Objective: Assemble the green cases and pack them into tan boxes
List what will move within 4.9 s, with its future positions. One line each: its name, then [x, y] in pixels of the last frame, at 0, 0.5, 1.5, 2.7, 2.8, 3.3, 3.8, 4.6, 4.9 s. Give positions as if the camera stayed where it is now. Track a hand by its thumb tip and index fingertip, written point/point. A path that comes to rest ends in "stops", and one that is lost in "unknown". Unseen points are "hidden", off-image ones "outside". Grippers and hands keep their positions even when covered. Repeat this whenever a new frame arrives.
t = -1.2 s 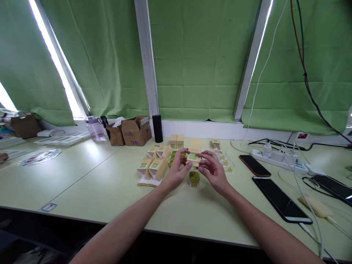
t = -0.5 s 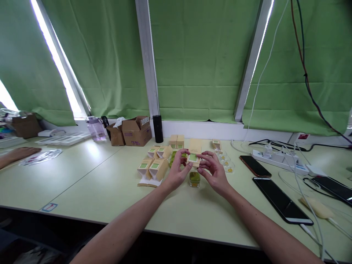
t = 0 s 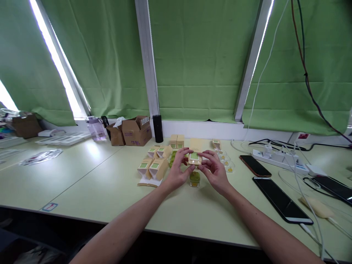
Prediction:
small tan cardboard box: [195, 156] [195, 155] [194, 155] [186, 152] [184, 153] [191, 166] [188, 168] [191, 169] [191, 170]
green case with clear base: [195, 179] [195, 179] [195, 179] [195, 179] [195, 179] [203, 173] stops
left hand: [195, 165]/[193, 154] [194, 163]/[193, 154] [194, 162]/[192, 154] [187, 158]/[180, 150] [186, 158]/[179, 151] [184, 170]/[183, 157] [188, 164]/[183, 151] [185, 159]/[188, 155] [186, 160]/[188, 155]
right hand: [199, 165]/[198, 155] [200, 163]/[198, 155] [199, 163]/[197, 155] [198, 167]/[196, 159] [196, 172]/[194, 165] [203, 177]/[202, 172] [204, 176]/[202, 170] stops

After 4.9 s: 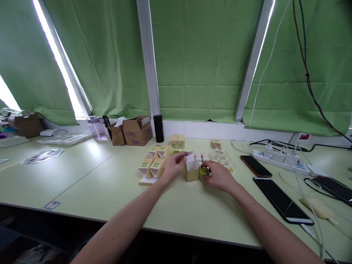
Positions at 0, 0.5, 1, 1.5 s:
green case with clear base: [204, 172] [204, 172] [206, 163] [199, 159]
left hand: [186, 160]/[189, 155] [182, 167]/[189, 156] [181, 168]/[189, 156] [184, 168]/[192, 157]
right hand: [206, 177]/[203, 171] [206, 177]/[203, 172] [207, 165]/[206, 160] [201, 162]/[199, 155]

